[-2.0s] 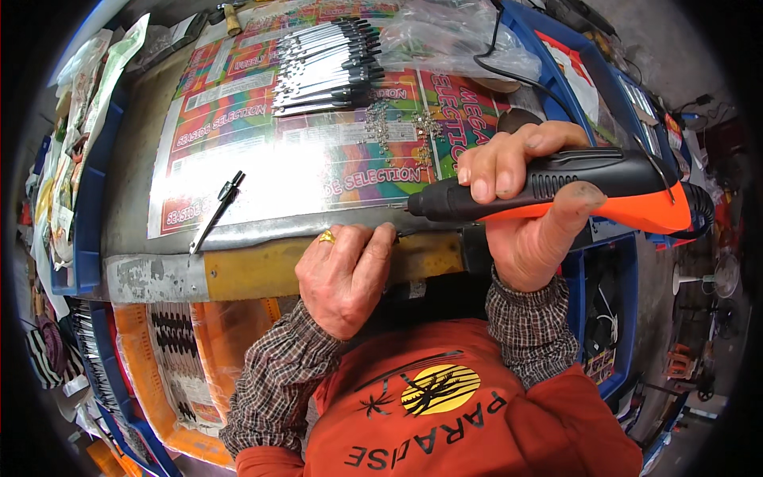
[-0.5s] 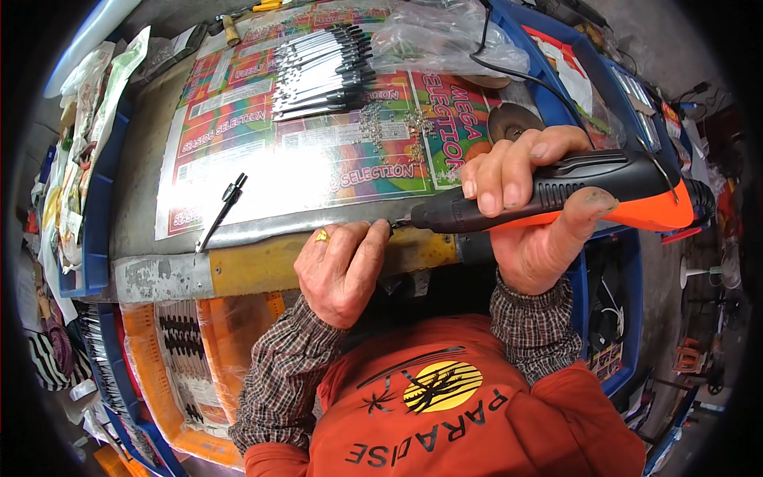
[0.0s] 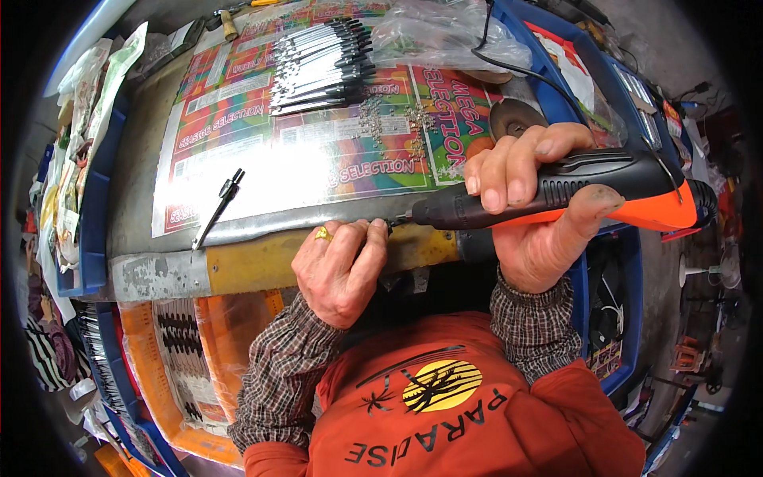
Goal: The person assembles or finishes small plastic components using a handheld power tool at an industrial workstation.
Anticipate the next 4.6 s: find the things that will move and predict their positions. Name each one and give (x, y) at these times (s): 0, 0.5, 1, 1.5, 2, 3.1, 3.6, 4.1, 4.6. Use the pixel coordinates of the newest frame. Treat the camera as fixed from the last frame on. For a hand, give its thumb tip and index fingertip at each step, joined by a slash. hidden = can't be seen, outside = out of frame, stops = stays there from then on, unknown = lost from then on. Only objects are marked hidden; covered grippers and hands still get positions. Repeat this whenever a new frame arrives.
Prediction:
black and orange electric screwdriver: (563, 191) (568, 196) (573, 201) (578, 206) (569, 243) (513, 287) (510, 283) (499, 285) (460, 303)
silver drawing compass with black head: (385, 227) (387, 224) (383, 227) (381, 223) (349, 268) (378, 280) (374, 276) stops
left hand: (370, 243)/(378, 223) (369, 238)/(378, 217) (370, 237)/(377, 222) (365, 233)/(376, 211) (353, 278)/(352, 259) (379, 288)/(384, 281) (376, 282)/(381, 279) stops

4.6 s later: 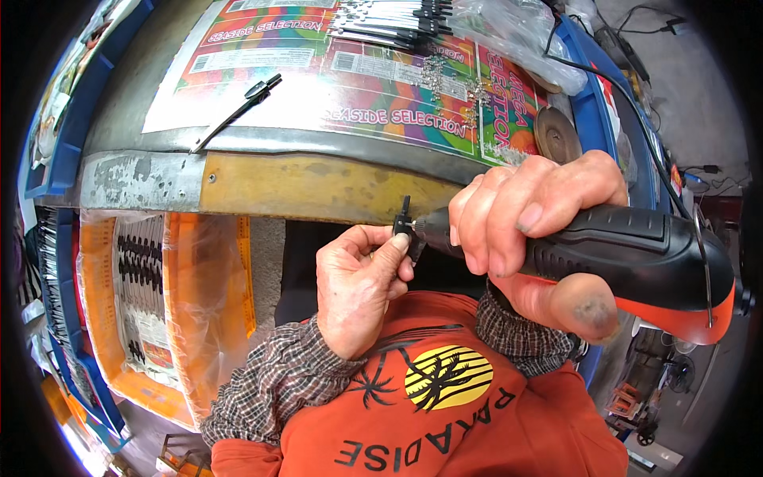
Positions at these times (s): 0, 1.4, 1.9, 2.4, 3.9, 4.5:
black and orange electric screwdriver: (590, 253) (576, 255) (572, 246) (558, 234) (635, 249) (642, 216)
silver drawing compass with black head: (402, 230) (399, 230) (399, 228) (396, 227) (278, 137) hidden
left hand: (402, 236)/(403, 239) (404, 234)/(405, 236) (405, 236)/(405, 240) (406, 234)/(405, 239) (275, 153)/(272, 139) (264, 83)/(277, 67)
right hand: (602, 350)/(550, 213) (583, 364)/(535, 224) (589, 378)/(534, 218) (574, 338)/(528, 213) (635, 307)/(594, 197) (596, 245)/(585, 165)

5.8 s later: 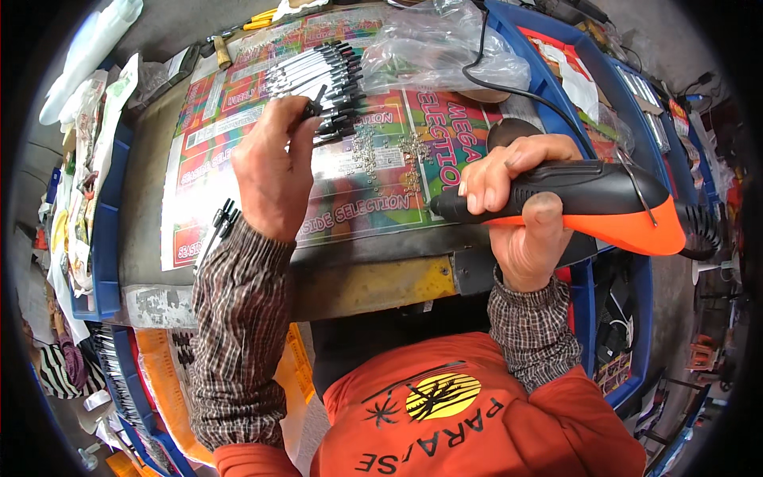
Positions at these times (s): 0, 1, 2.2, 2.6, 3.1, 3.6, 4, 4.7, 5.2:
black and orange electric screwdriver: (563, 200) (566, 195) (577, 238) (582, 235) (584, 241) (584, 243) (589, 266) (593, 312) (538, 354)
silver drawing compass with black head: (305, 116) (398, 231) (402, 232) (402, 234) (406, 236) (402, 233) (400, 232) (366, 278) (358, 321)
left hand: (313, 123)/(307, 105) (391, 238)/(395, 226) (392, 240)/(400, 221) (393, 241)/(400, 225) (393, 244)/(403, 227) (392, 241)/(398, 225) (391, 240)/(395, 224) (368, 289)/(368, 276) (359, 329)/(361, 314)
right hand: (550, 202)/(518, 156) (562, 190)/(546, 145) (549, 287)/(547, 191) (575, 278)/(559, 184) (576, 279)/(564, 189) (613, 286)/(567, 192) unknown

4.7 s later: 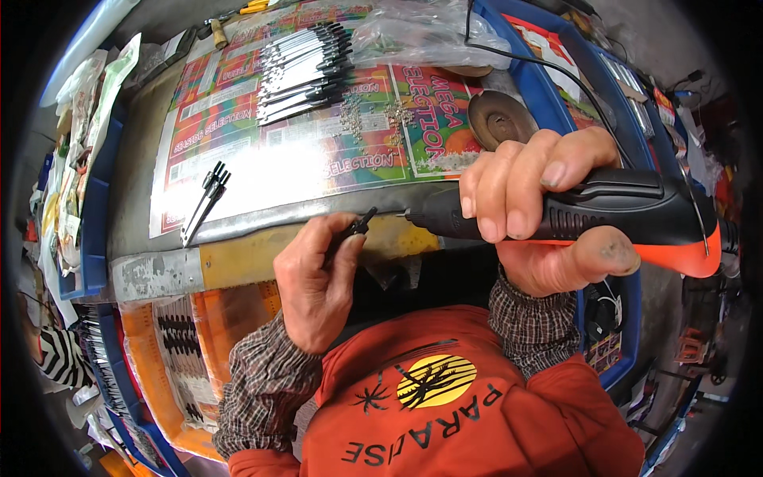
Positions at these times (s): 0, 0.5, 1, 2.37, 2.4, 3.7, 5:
black and orange electric screwdriver: (572, 215) (522, 244) (486, 267) (429, 273) (423, 275) (398, 274) (365, 286)
silver drawing compass with black head: (351, 231) (337, 280) (346, 295) (350, 270) stops
left hand: (352, 243)/(352, 228) (344, 286)/(345, 272) (358, 276)/(364, 270) (366, 269)/(370, 270) stops
right hand: (638, 285)/(559, 172) (573, 321)/(493, 202) (532, 347)/(457, 239) (463, 364)/(400, 257) (452, 369)/(393, 259) (419, 371)/(363, 237) (362, 371)/(328, 247)

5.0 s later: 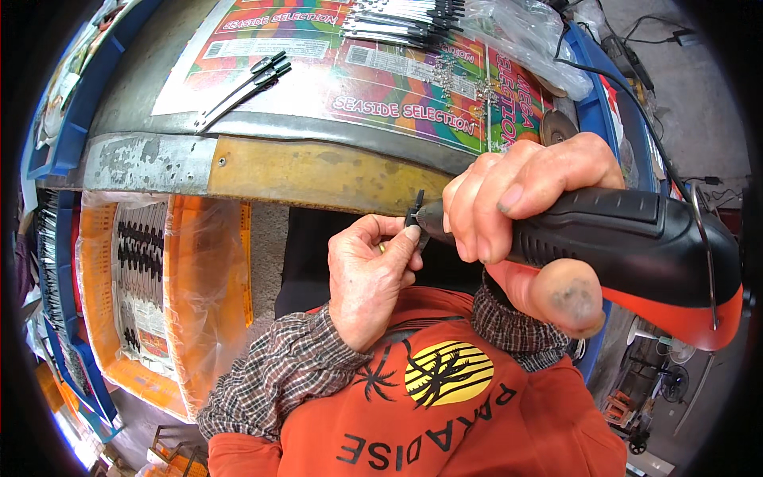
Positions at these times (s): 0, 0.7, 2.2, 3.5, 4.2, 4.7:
black and orange electric screwdriver: (594, 242) (626, 257) (651, 212) (622, 161) (629, 177) (633, 193)
silver drawing compass with black head: (412, 222) (410, 233) hidden (253, 102) stops
silver drawing compass with black head: hidden hidden hidden (397, 87) (440, 176) (435, 176)
left hand: (417, 228)/(414, 231) (404, 239)/(396, 223) (393, 43)/(395, 32) (404, 99)/(407, 81) (425, 182)/(444, 166) (423, 180)/(433, 173)
right hand: (547, 337)/(518, 186) (641, 327)/(596, 196) (634, 216)/(601, 163) (611, 137)/(595, 115) (629, 162)/(614, 134) (667, 236)/(625, 153)

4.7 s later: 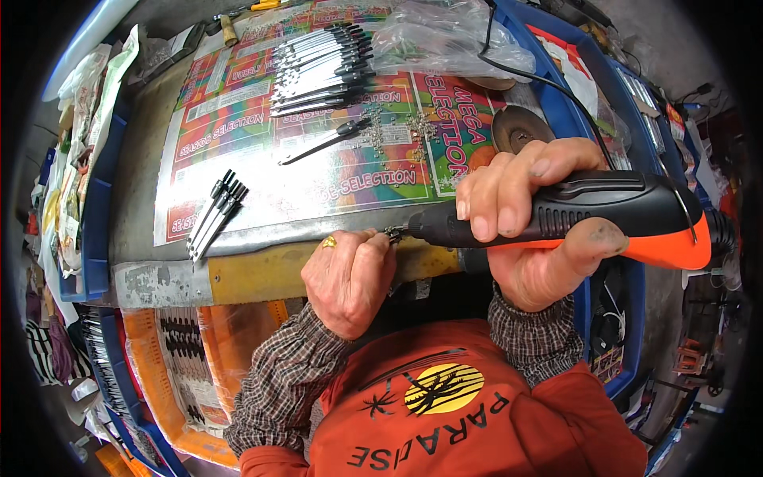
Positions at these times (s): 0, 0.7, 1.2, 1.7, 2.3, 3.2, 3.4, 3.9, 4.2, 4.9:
black and orange electric screwdriver: (563, 216) (573, 218) (575, 214) (574, 215) (573, 217) (590, 268) (569, 285) (517, 324) (502, 331) (468, 333)
silver drawing compass with black head: (387, 237) (396, 233) (399, 236) (395, 238) (399, 237) (369, 273) (357, 289) (368, 308) (372, 305) (374, 285)
left hand: (381, 242)/(381, 239) (375, 244)/(386, 221) (377, 251)/(390, 230) (377, 242)/(389, 223) (379, 248)/(390, 225) (369, 283)/(370, 269) (362, 296)/(364, 284) (370, 297)/(374, 293) (372, 292)/(378, 292) (374, 291)/(378, 289)
right hand: (622, 257)/(545, 163) (641, 256)/(548, 157) (637, 254)/(553, 163) unknown

